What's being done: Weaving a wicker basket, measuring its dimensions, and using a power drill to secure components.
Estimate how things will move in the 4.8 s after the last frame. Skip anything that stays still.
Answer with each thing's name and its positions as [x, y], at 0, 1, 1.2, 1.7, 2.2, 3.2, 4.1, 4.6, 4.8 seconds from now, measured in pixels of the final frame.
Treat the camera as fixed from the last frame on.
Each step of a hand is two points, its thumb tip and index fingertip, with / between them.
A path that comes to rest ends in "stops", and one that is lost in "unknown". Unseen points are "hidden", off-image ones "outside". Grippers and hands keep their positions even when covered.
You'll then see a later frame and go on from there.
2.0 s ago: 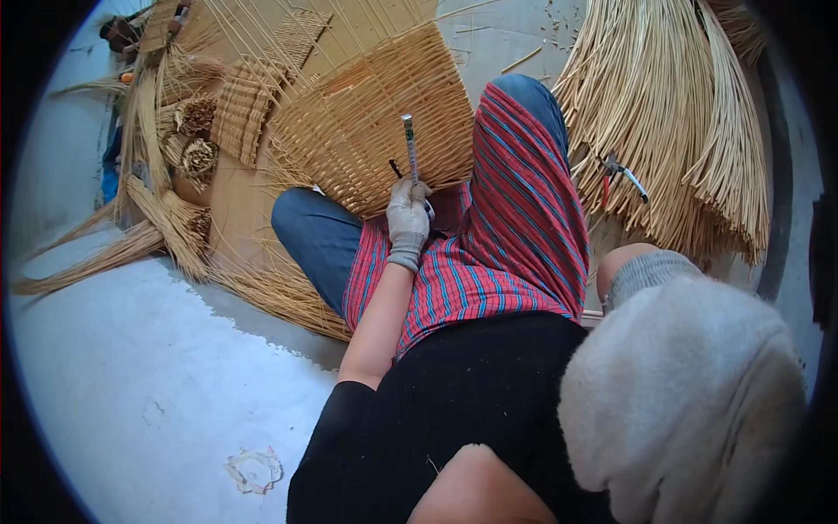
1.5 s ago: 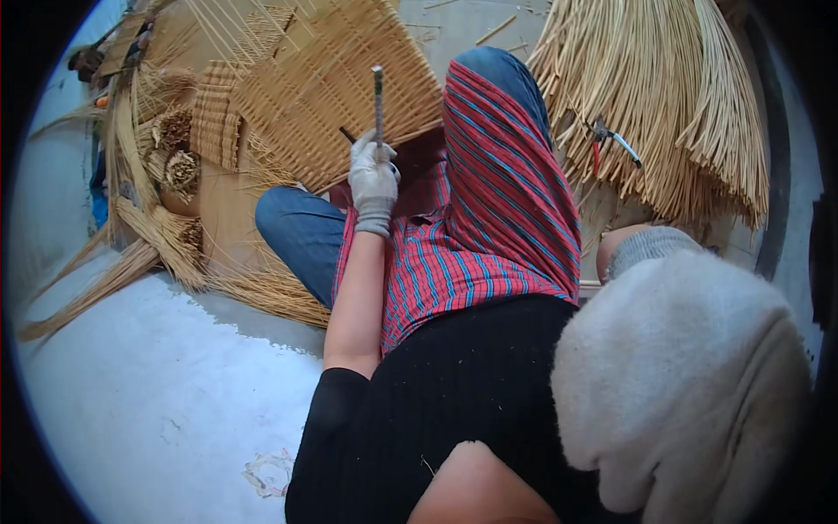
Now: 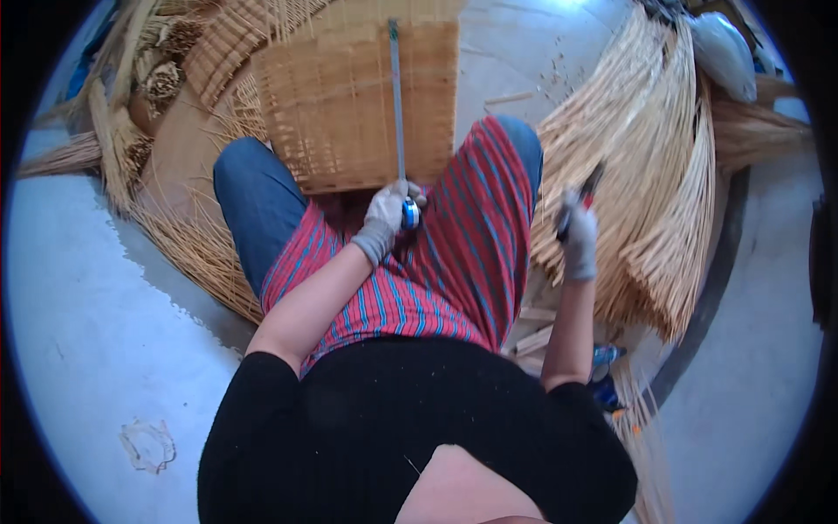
unfinished wicker basket: [357, 107] [368, 96] [371, 107] [370, 136] [367, 142] [364, 131] [356, 126] stops
blue tape measure: [410, 214] [434, 200] [434, 213] [419, 229] hidden hidden hidden hidden hidden
red-handled pruning shears: [584, 196] [473, 94] [475, 109] [471, 177] [440, 71] [471, 64] [525, 100] [495, 63] [489, 59]
left hand: [402, 173]/[417, 186] [428, 168]/[438, 167] [430, 183]/[438, 183] [427, 192]/[432, 197] [362, 94]/[361, 82] [366, 105]/[360, 86] [440, 92]/[434, 81] [443, 85]/[442, 78] [443, 86]/[441, 78]
right hand: [568, 200]/[567, 207] [448, 108]/[448, 110] [448, 125]/[448, 121] [440, 184]/[462, 168] [470, 101]/[460, 50] [502, 60]/[494, 44] [536, 129]/[551, 97] [537, 49]/[507, 28] [519, 35]/[501, 23]

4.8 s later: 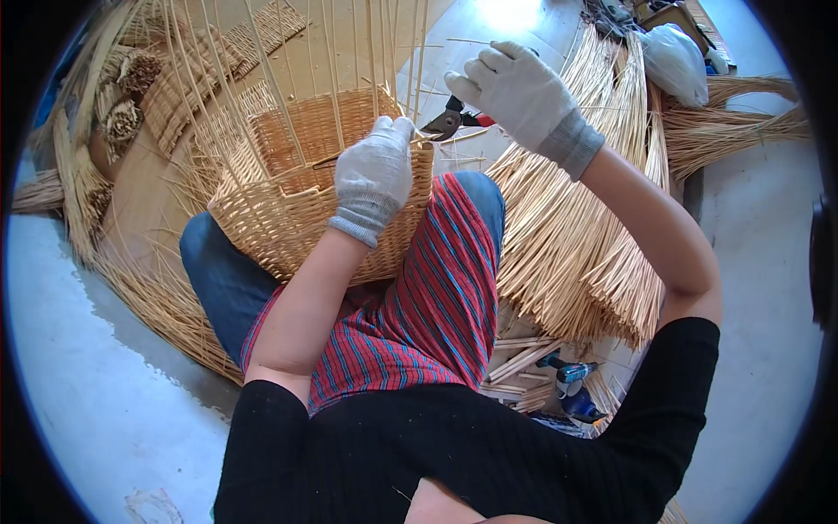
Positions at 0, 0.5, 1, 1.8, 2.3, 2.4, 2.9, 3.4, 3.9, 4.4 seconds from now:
blue tape measure: hidden hidden hidden [441, 270] [391, 274] [414, 240] [489, 140] [474, 144] [473, 142] [481, 149]
red-handled pruning shears: [454, 121] [466, 124] [529, 242] [523, 281] stops
left hand: [406, 144]/[404, 136] [407, 146]/[405, 140] [415, 231]/[418, 219] [424, 266]/[413, 252] [368, 286]/[360, 282] [307, 260]/[308, 262] [212, 194]/[216, 202] [204, 196]/[205, 208] [206, 195]/[207, 205] [214, 210]/[211, 203]
right hand: [483, 90]/[466, 79] [504, 108]/[494, 97] [517, 248]/[531, 245] [410, 289]/[427, 223] [385, 272]/[380, 255] [409, 238]/[423, 221] [469, 140]/[487, 134] [458, 142]/[476, 135] [459, 138]/[477, 135] [463, 149]/[471, 146]

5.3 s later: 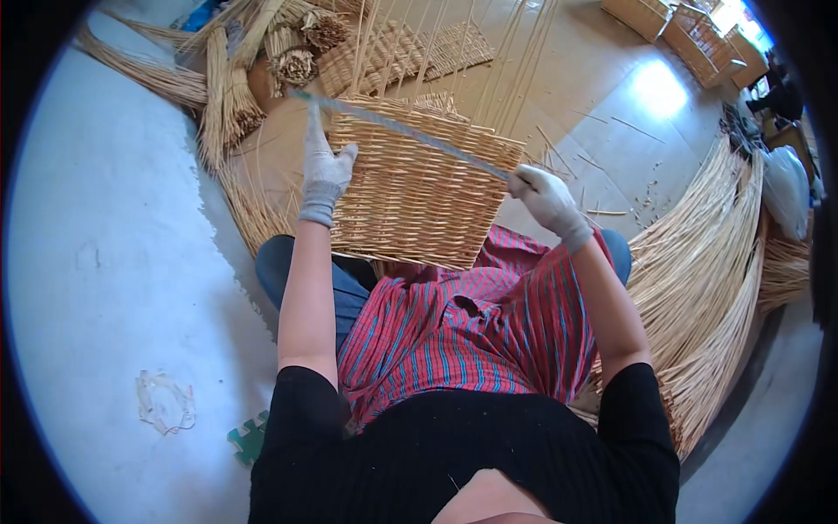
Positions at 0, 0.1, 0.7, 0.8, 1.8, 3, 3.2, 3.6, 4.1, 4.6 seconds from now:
unfinished wicker basket: [419, 183] [417, 183] [421, 183] [418, 182] [426, 190] [521, 190] [519, 196] [516, 192] [512, 195] [510, 198]
blue tape measure: [522, 183] [528, 183] [538, 160] [537, 158] [517, 203] [464, 295] [474, 297] [469, 285] [476, 285] [480, 281]
left hand: [354, 141]/[315, 99] [351, 142]/[311, 98] [340, 146]/[323, 94] [339, 146]/[322, 93] [354, 174]/[338, 150] [466, 247]/[478, 253] [471, 248]/[484, 259] [473, 244]/[485, 257] [478, 242]/[490, 252] [480, 240]/[490, 251]
right hand: [505, 181]/[508, 183] [516, 181]/[519, 184] [529, 157]/[531, 158] [528, 154]/[531, 155] [511, 171]/[501, 184] [490, 259]/[489, 261] [499, 109]/[496, 108] [482, 88]/[470, 106] [483, 99]/[472, 101] [475, 101]/[471, 102]

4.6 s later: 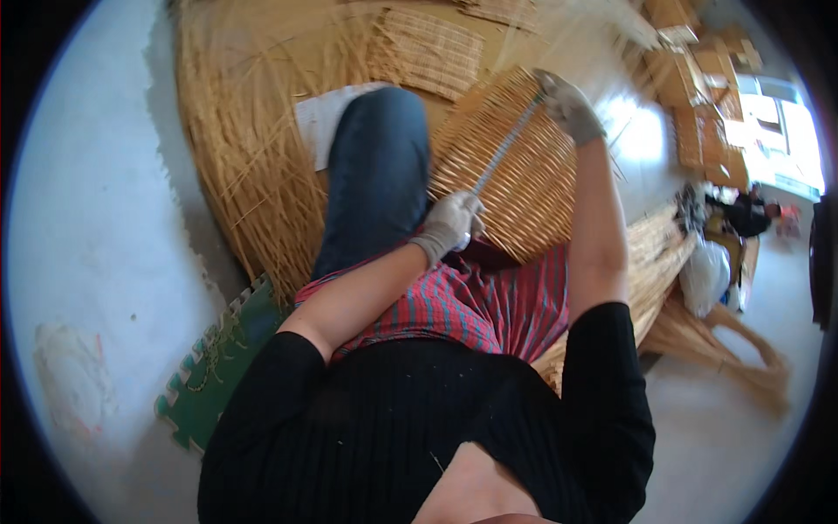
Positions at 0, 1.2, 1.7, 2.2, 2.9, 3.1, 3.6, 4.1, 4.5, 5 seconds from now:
blue tape measure: [461, 237] [433, 245] [436, 246] [440, 248] [451, 257] [453, 257] [451, 256] [449, 257] [454, 262] [466, 269]
left hand: [476, 197]/[479, 211] [440, 210]/[443, 218] [441, 210]/[445, 217] [441, 215]/[446, 219] [457, 226]/[463, 232] [459, 226]/[464, 232] [458, 226]/[463, 232] [457, 227]/[463, 232] [466, 233]/[470, 237] [477, 240]/[482, 246]
right hand: [545, 76]/[533, 71] [540, 87]/[528, 69] [545, 83]/[540, 59] [546, 81]/[540, 63] [557, 95]/[560, 99] [553, 93]/[559, 98] [558, 91]/[562, 94] [554, 92]/[553, 93] [559, 93]/[561, 91] [568, 112]/[575, 116]

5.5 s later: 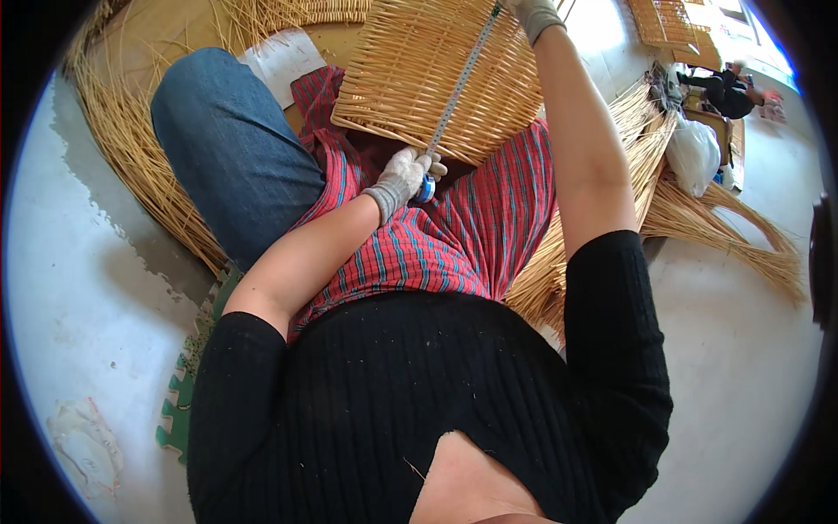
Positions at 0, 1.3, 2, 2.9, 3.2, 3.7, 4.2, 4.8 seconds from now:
unfinished wicker basket: [443, 73] [444, 67] [441, 70] [427, 31] [394, 15] [364, 14] [429, 15] [527, 51]
blue tape measure: [424, 189] [434, 194] [427, 174] [426, 105] [575, 137] hidden hidden hidden
single long wicker strand: hidden hidden hidden hidden hidden [502, 112] [475, 154] [478, 160]
left hand: [429, 153]/[437, 157] [445, 164]/[452, 169] [408, 3]/outside [348, 31]/[320, 10] outside [274, 7]/outside [364, 0]/outside [550, 94]/[569, 62]
right hand: outside [512, 9]/[516, 13] [441, 146]/[412, 162] [431, 101]/[436, 94] [589, 111]/[579, 107] [477, 91]/[488, 82] [497, 160]/[494, 160] [528, 213]/[531, 210]

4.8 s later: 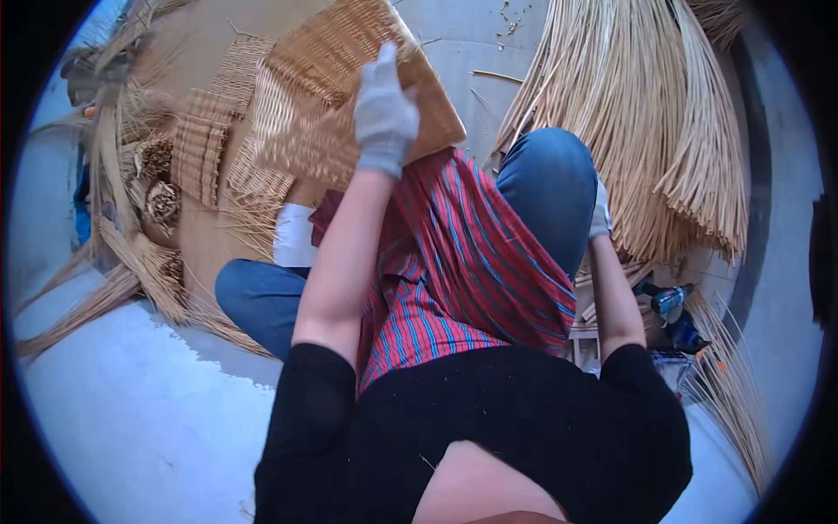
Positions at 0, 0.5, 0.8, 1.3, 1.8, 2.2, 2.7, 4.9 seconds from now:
unfinished wicker basket: [354, 98] [345, 141] stops
blue tape measure: hidden hidden hidden hidden [723, 304] [506, 291] [552, 262] hidden
teal cordless drill: [668, 301] [668, 301] [668, 301] [668, 301] [668, 301] [668, 301] [668, 301] [689, 268]
single long wicker strand: [494, 161] [484, 179] [476, 193] [507, 224] [489, 254] [462, 299] [495, 239] hidden
left hand: [422, 88]/[389, 49] [370, 199]/[337, 181] [379, 230]/[372, 226] [196, 355]/[193, 340] [274, 385]/[258, 367] [436, 315]/[446, 285] [469, 293]/[477, 281] [597, 326]/[629, 300]
right hand: [570, 173]/[574, 164] [619, 166]/[621, 155] [529, 195]/[536, 190] [719, 223]/[727, 228] [750, 259]/[745, 233] [499, 235]/[476, 221] [582, 205]/[568, 171] [696, 323]/[724, 295]

